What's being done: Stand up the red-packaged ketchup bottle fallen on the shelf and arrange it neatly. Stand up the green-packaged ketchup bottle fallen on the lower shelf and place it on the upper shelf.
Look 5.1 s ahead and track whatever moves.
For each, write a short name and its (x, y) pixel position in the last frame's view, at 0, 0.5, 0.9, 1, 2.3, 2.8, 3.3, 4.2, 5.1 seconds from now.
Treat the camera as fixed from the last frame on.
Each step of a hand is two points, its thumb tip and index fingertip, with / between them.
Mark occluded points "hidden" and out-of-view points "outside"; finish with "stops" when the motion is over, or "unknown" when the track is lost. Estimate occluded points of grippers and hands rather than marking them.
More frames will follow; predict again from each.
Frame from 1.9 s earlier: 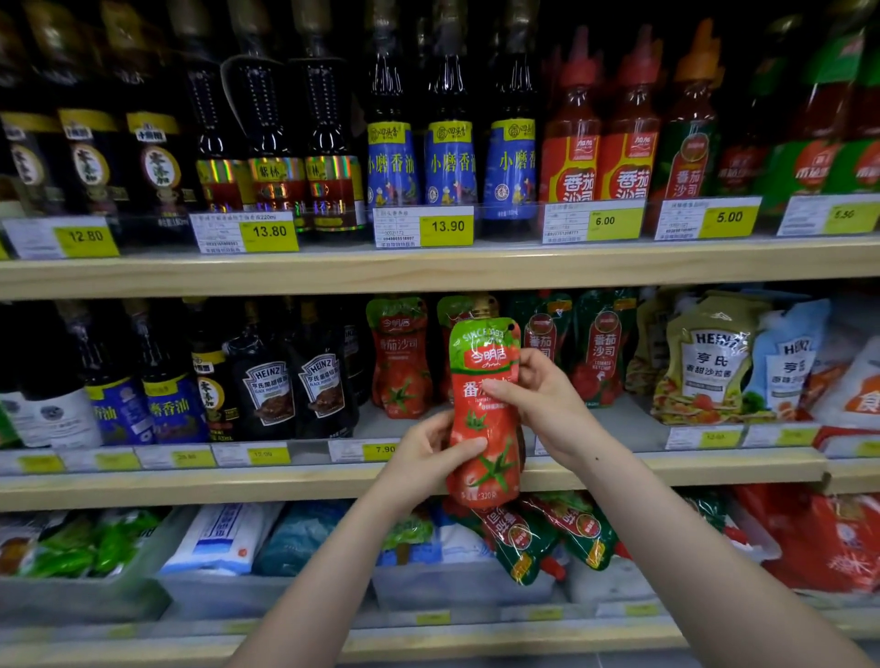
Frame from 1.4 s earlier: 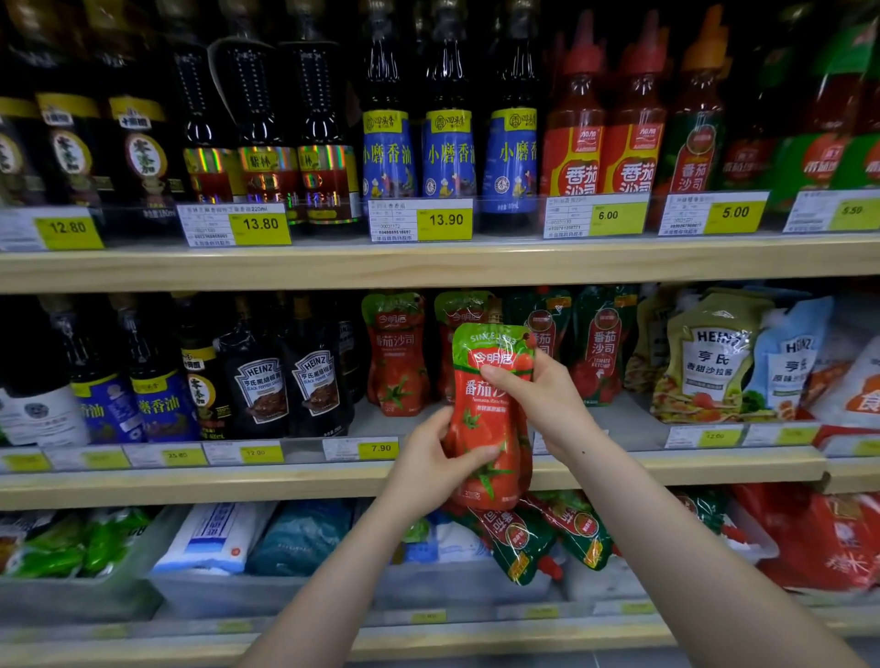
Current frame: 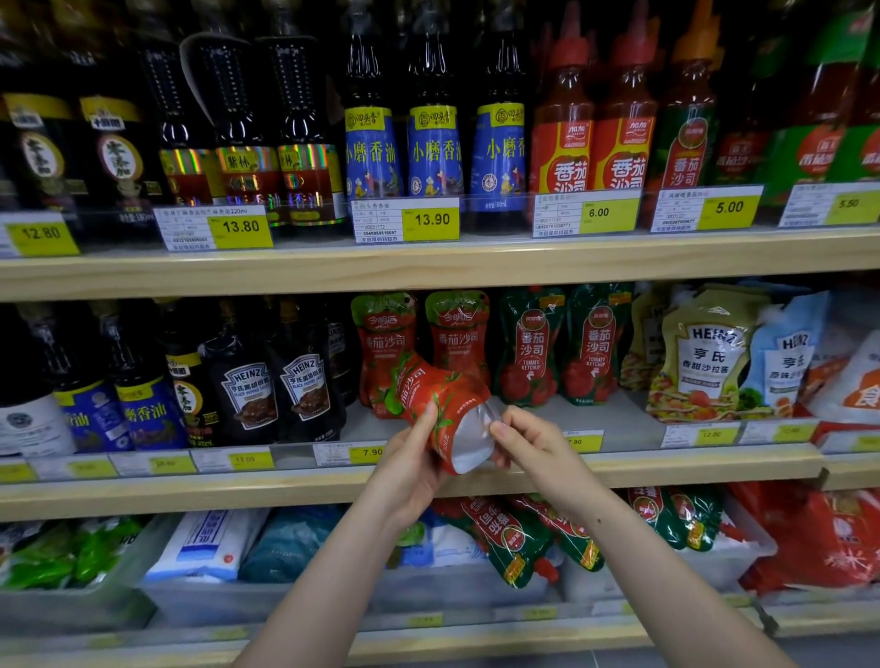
red ketchup pouch: (440, 409) (437, 416) (439, 419) (438, 421) (462, 375) (460, 362) (456, 350) stops
green ketchup pouch: (502, 534) (502, 534) (502, 534) (502, 534) (502, 534) (502, 534) (502, 534) (502, 534) (472, 513)
left hand: (437, 399)/(467, 408) (431, 405)/(455, 418) (446, 413)/(456, 420) (447, 416)/(457, 421) (419, 454)/(392, 445) (416, 450)/(387, 447) (418, 452)/(388, 450) (440, 464)/(421, 441) (481, 542)/(507, 522)
right hand: (487, 423)/(492, 449) (478, 436)/(496, 462) (484, 432)/(510, 462) (485, 431)/(503, 463) (456, 381)/(466, 353) (452, 396)/(481, 370) (456, 385)/(488, 355) (535, 430)/(524, 407) (596, 465)/(581, 420)

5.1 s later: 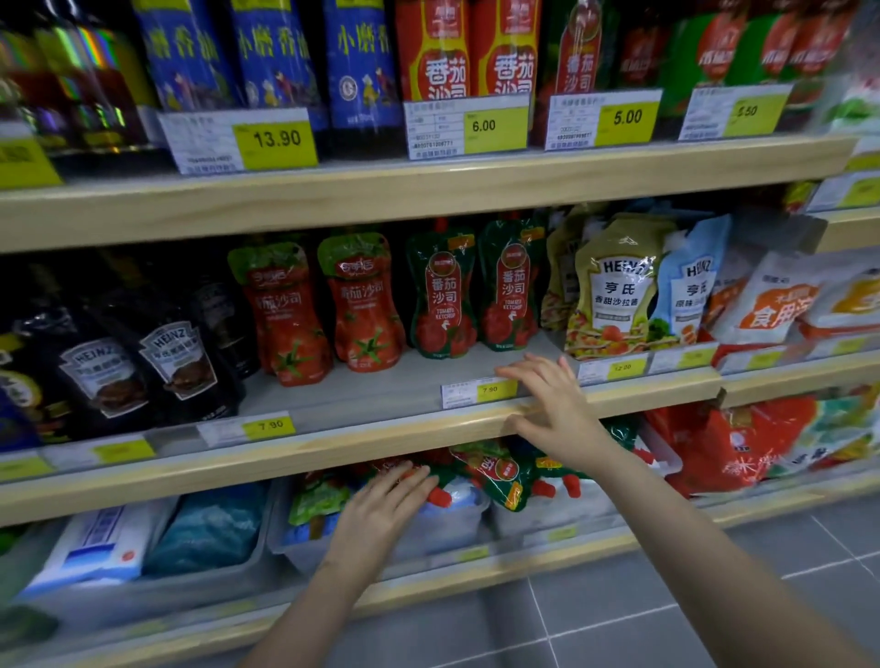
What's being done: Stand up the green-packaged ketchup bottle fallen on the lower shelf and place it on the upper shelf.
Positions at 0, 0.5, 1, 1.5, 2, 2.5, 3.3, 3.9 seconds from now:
green ketchup pouch: (392, 475) (424, 471) (459, 392) (478, 355) (479, 348) (490, 324) (455, 313) (449, 298)
left hand: (403, 503)/(430, 479) (400, 390)/(405, 392) (471, 446)/(450, 390) (491, 443)/(433, 355) (471, 401)/(461, 345) (458, 361)/(450, 326) (368, 398)/(345, 412) (366, 400)/(346, 413)
right hand: (513, 413)/(496, 368) (429, 463)/(417, 428) (466, 353)/(458, 349) (502, 294)/(488, 305) (462, 360)/(505, 274) (465, 332)/(494, 288) (436, 335)/(488, 287) (448, 334)/(475, 302)

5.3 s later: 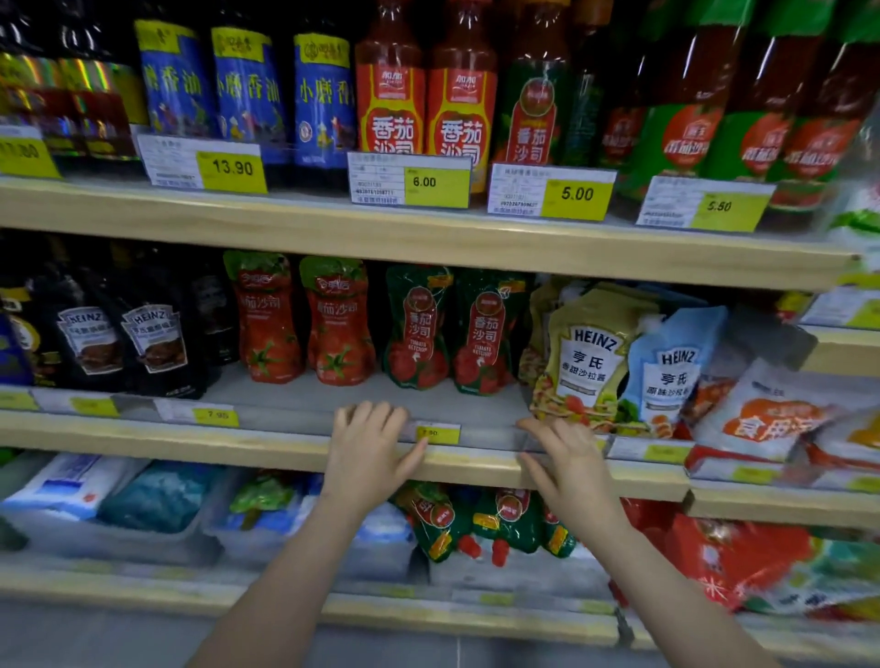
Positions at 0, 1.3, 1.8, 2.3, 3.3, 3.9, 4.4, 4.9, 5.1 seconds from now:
green ketchup pouch: (557, 530) (568, 524) (626, 565) (572, 557) (485, 355) (486, 353) (486, 346) stops
left hand: (422, 435)/(400, 426) (463, 575)/(517, 525) (527, 563)/(525, 499) (580, 635)/(548, 544) (407, 430)/(382, 396) (403, 436)/(370, 427) stops
right hand: (522, 455)/(520, 428) (584, 536)/(583, 543) (696, 570)/(684, 558) (592, 488)/(588, 486) (467, 364)/(485, 348) (473, 379)/(513, 345) (474, 396)/(469, 372) (470, 381)/(511, 368) (471, 366)/(524, 357)

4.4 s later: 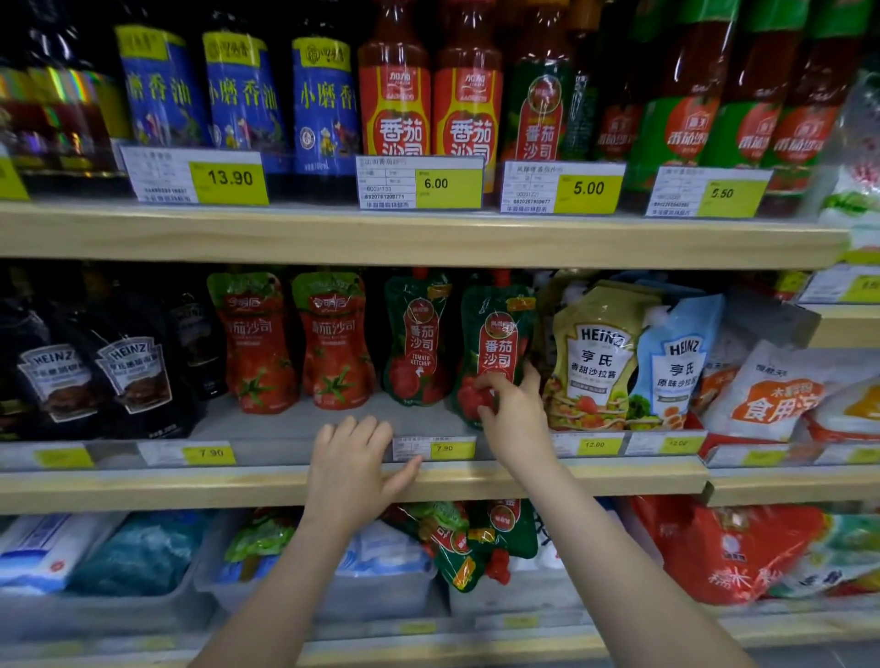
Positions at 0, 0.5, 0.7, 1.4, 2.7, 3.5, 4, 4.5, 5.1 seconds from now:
green ketchup pouch: (495, 351) (497, 353) (499, 352) (493, 337) (483, 329) stops
green ketchup pouch: (505, 526) (505, 526) (505, 526) (505, 526) (533, 524) (576, 535) (588, 547) (567, 438) (520, 368)
left hand: (416, 451)/(381, 450) (416, 450)/(381, 448) (415, 449)/(382, 447) (417, 447)/(381, 447) (461, 614)/(465, 551) (555, 552)/(556, 531) (604, 611)/(574, 533) (558, 506)/(528, 444) (438, 462)/(398, 446)
right hand: (486, 404)/(477, 380) (480, 389)/(521, 372) (480, 374)/(530, 360) (483, 357)/(514, 348) (548, 569)/(536, 560) (544, 543)/(607, 449) (604, 484)/(578, 479) (542, 451)/(554, 419) (510, 363)/(522, 342)

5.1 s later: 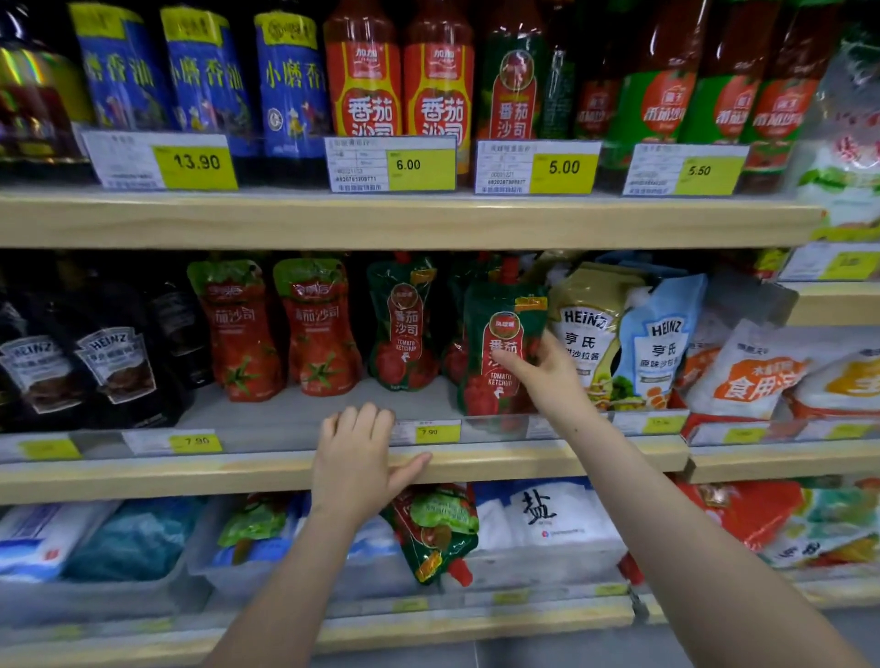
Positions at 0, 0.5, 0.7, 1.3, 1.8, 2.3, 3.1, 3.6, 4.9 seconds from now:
green ketchup pouch: (428, 540) (428, 540) (428, 540) (428, 540) (396, 548) (403, 563) (466, 489) (487, 491) (421, 356)
left hand: (423, 445)/(384, 430) (423, 445)/(383, 431) (423, 449)/(387, 417) (412, 572)/(406, 498) (352, 588)/(384, 524) (373, 523)/(374, 494) (483, 566)/(423, 454) (476, 567)/(479, 472) (420, 374)/(413, 354)
right hand: (492, 346)/(505, 325) (487, 372)/(500, 348) (501, 393)/(522, 362) (499, 543)/(489, 495) (479, 592)/(468, 544) (413, 531)/(408, 508) (461, 426)/(460, 424) (457, 462)/(502, 386) (538, 428)/(537, 408)

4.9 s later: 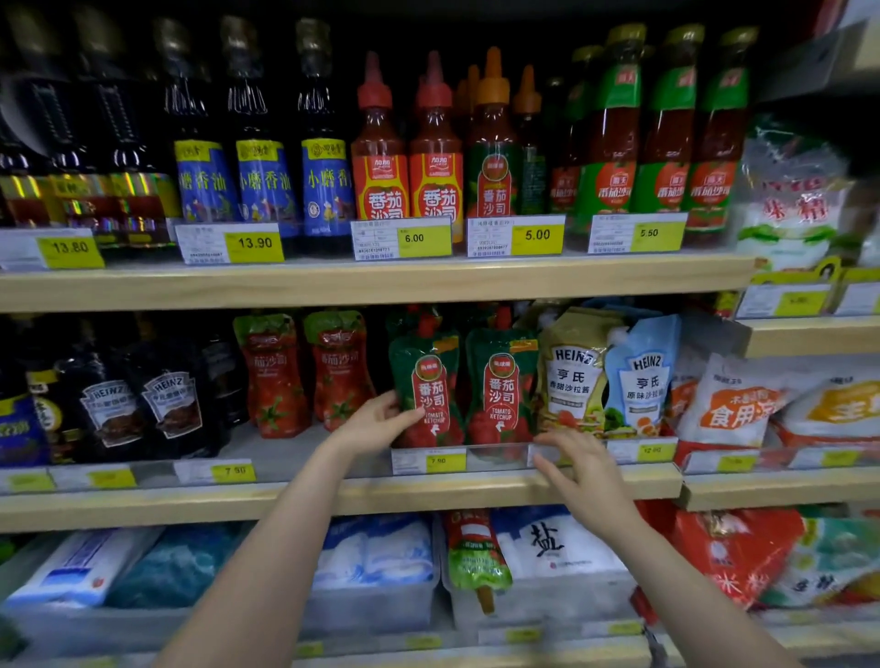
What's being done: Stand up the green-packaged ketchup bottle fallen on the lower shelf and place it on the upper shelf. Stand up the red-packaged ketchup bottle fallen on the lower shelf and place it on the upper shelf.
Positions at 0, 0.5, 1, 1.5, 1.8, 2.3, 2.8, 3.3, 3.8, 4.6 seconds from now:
red ketchup pouch: (473, 550) (473, 550) (473, 550) (474, 540) (466, 518) (474, 531) (442, 488) (313, 383) (345, 401) (345, 399)
left hand: (427, 407)/(422, 390) (423, 401)/(424, 391) (425, 411)/(406, 388) (486, 645)/(506, 595) (466, 532)/(462, 519) (461, 442)/(463, 449) (451, 545)/(439, 495) (334, 424)/(317, 390) (349, 409)/(351, 395) (279, 562)/(255, 571)
right hand: (533, 454)/(533, 437) (533, 461)/(533, 442) (538, 470)/(535, 441) (541, 474)/(533, 437) (538, 474)/(530, 438) (481, 555)/(484, 480) (441, 506)/(437, 483) (468, 475)/(464, 449) (461, 473)/(460, 439) (459, 496)/(463, 443)

